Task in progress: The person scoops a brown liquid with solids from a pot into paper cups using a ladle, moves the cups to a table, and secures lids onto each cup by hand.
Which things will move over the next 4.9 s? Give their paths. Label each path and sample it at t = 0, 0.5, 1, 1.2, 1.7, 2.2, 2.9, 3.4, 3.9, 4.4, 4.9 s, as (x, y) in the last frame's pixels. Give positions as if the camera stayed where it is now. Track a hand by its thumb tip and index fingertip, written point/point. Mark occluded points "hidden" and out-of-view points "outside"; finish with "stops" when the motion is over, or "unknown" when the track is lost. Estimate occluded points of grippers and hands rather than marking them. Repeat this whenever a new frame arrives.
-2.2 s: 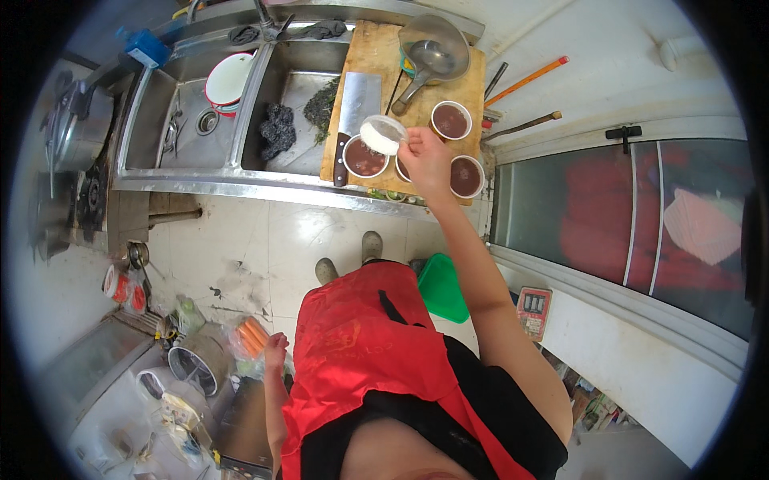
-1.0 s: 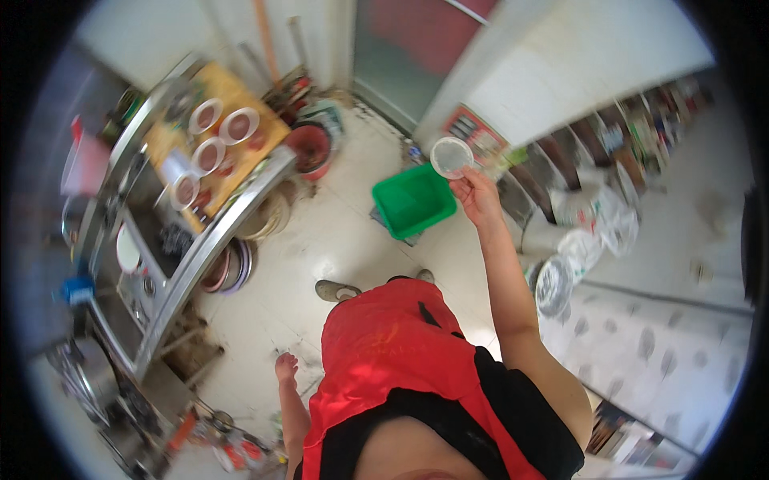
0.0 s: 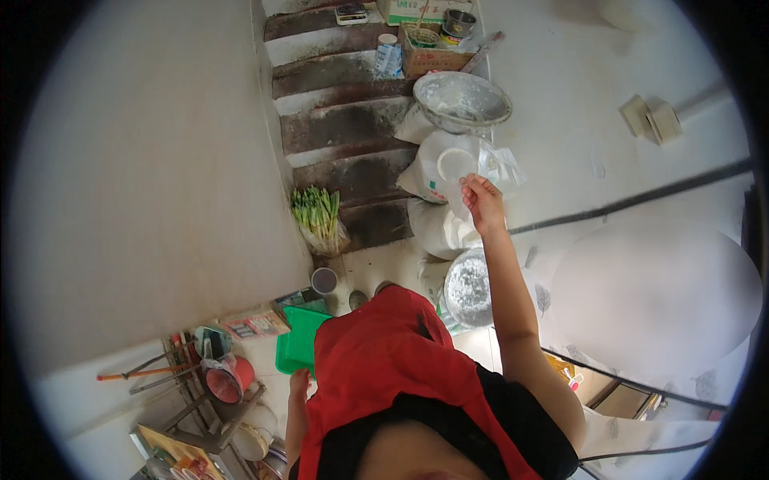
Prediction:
small clear plastic cup: (457, 167) (445, 49) hidden hidden hidden hidden hidden hidden hidden hidden hidden
orange paper cup of brown porridge: (189, 470) (189, 470) (189, 470) (189, 470) (189, 470) (189, 470) (189, 470) (193, 463) (202, 471) outside outside
left hand: (309, 369)/(310, 370) (327, 326)/(325, 329) (348, 289)/(343, 294) (369, 323)/(364, 328) (442, 388)/(445, 385) (411, 424)/(411, 419) outside outside outside outside outside
right hand: (471, 182)/(470, 179) (443, 54)/(442, 57) (377, 98)/(385, 105) (357, 149)/(345, 138) (363, 307)/(350, 302) (342, 394)/(325, 393) (218, 461)/(194, 445) (214, 453)/(206, 444) (224, 460)/(212, 450) outside/(250, 478) outside

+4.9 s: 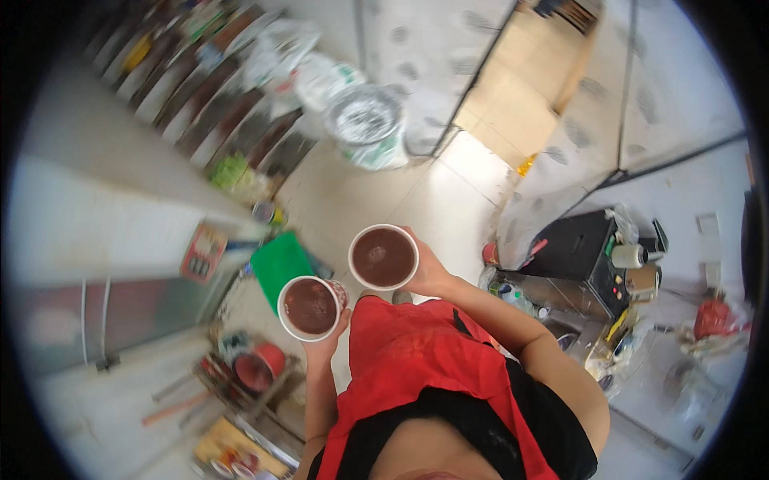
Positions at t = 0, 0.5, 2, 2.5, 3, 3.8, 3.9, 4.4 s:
red paper cup of brown porridge: (310, 307) (502, 87) outside outside outside outside stops
orange paper cup of brown porridge: (383, 257) (539, 54) (593, 19) outside outside outside stops
left hand: (348, 313)/(318, 288) (498, 128)/(489, 98) (556, 8)/(551, 3) outside outside outside outside outside
right hand: (377, 284)/(380, 233) (509, 85)/(522, 76) (583, 28)/(588, 31) (574, 1)/(577, 3) outside outside outside outside

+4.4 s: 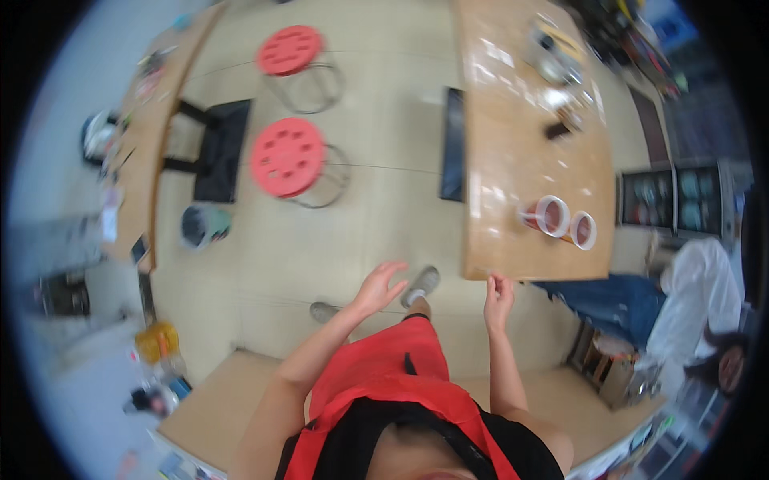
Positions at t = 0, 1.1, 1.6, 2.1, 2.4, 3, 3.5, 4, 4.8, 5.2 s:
orange paper cup of brown porridge: hidden hidden hidden (36, 255) (36, 255) (36, 255) (36, 255) (35, 254) (34, 265) (40, 287)
left hand: (403, 284)/(402, 269) (135, 357)/(135, 356) (54, 301)/(56, 298) (47, 344)/(48, 345) (45, 328)/(46, 331) (40, 272)/(40, 276) (42, 259)/(43, 265) (43, 263)/(44, 264) (39, 265)/(37, 256) (44, 278)/(43, 269)
right hand: (485, 280)/(489, 274) (85, 293)/(76, 292) (55, 284)/(55, 282) (39, 249)/(40, 244) (39, 256)/(38, 248) (39, 246)/(38, 237) (41, 256)/(39, 247) (37, 257)/(36, 251) (37, 267)/(36, 262) (43, 283)/(44, 286)

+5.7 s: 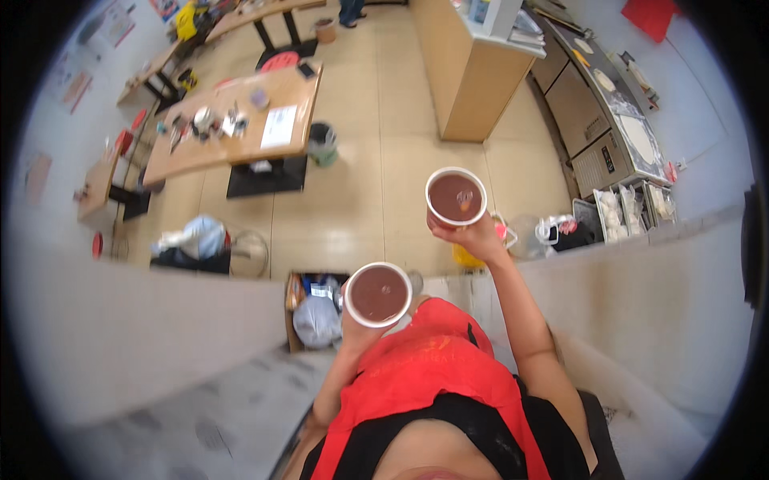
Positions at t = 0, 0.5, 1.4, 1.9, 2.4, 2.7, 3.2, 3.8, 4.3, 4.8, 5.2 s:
red paper cup of brown porridge: (377, 295) (327, 76) outside outside stops
orange paper cup of brown porridge: (457, 198) (431, 50) outside outside outside stops
left hand: (397, 308)/(375, 280) (344, 109)/(335, 100) (334, 3)/(324, 3) outside outside/(312, 0) (322, 0)/(312, 1) outside outside outside outside outside
right hand: (436, 231)/(445, 196) (425, 75)/(435, 60) outside outside outside outside outside outside outside outside outside

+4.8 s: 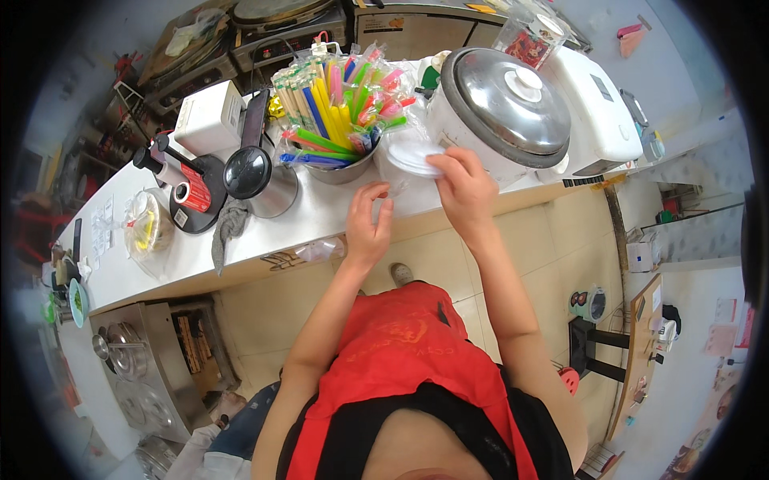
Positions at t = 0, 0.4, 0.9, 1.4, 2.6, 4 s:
stack of clear plastic lids: (416, 157) (401, 212) (384, 247) (368, 239) (389, 196) (436, 418)
left hand: (394, 203)/(387, 188) (383, 235)/(379, 185) (374, 272)/(384, 215) (372, 274)/(368, 201) (387, 212)/(393, 166) (449, 412)/(401, 414)
right hand: (435, 172)/(429, 160) (423, 214)/(420, 203) (411, 185)/(399, 165) (408, 171)/(412, 167) (404, 172)/(414, 172) (448, 401)/(446, 402)

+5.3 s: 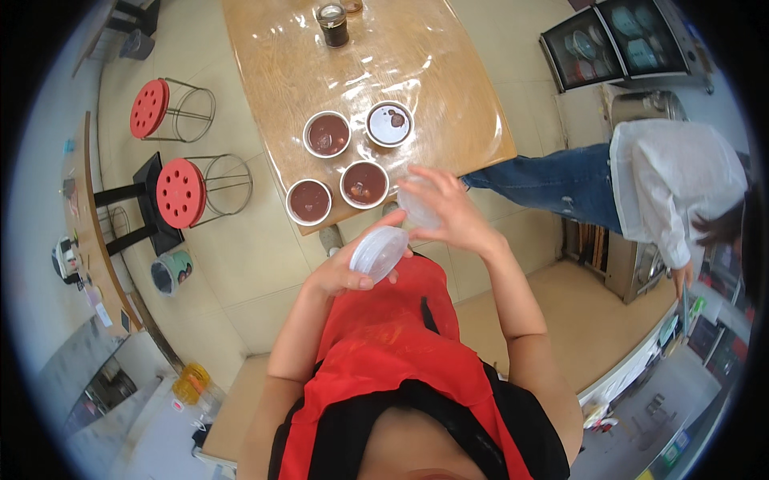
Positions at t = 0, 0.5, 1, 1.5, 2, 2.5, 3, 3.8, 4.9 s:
stack of clear plastic lids: (379, 254) (370, 252) (374, 248) (373, 250) (372, 254) (376, 255) (376, 253) (371, 253) (353, 255)
clear plastic lid: (419, 202) (389, 129) (388, 129) (388, 129) (387, 125) (388, 126) (389, 129) (392, 127) (398, 114)
left hand: (367, 287)/(402, 218) (367, 276)/(381, 219) (376, 272)/(386, 217) (375, 275)/(383, 219) (375, 277)/(382, 221) (378, 281)/(385, 223) (378, 278)/(386, 222) (375, 277)/(380, 220) (348, 271)/(357, 219)
right hand: (411, 229)/(405, 177) (383, 156)/(377, 112) (392, 154)/(367, 131) (397, 147)/(370, 141) (393, 145)/(367, 139) (398, 145)/(374, 139) (408, 144)/(387, 124) (402, 146)/(373, 124) (398, 150)/(383, 116)

